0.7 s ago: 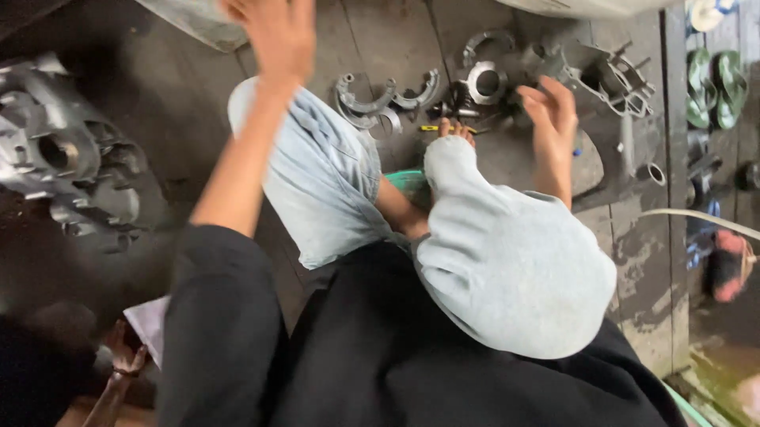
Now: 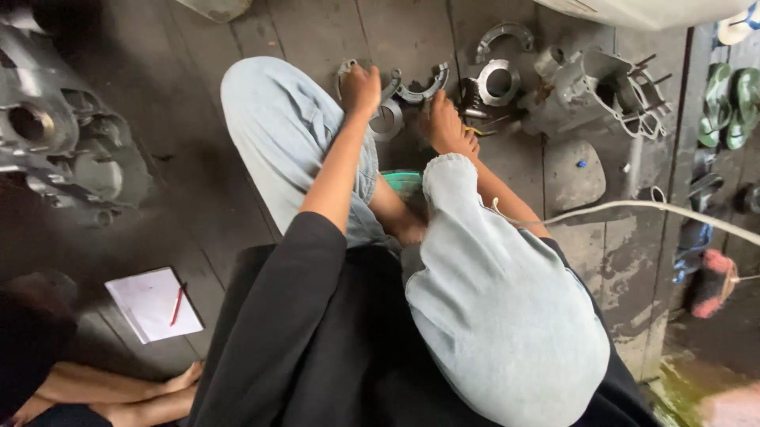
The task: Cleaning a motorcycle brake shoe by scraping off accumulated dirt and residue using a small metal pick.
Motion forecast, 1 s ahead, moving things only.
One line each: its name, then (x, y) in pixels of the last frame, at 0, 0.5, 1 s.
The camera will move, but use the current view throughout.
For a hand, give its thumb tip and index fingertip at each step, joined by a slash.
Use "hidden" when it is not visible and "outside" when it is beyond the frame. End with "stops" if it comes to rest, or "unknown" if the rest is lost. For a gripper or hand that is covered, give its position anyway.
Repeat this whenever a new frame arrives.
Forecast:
left hand: (372, 70)/(365, 77) (385, 108)/(377, 102) (384, 109)/(384, 91)

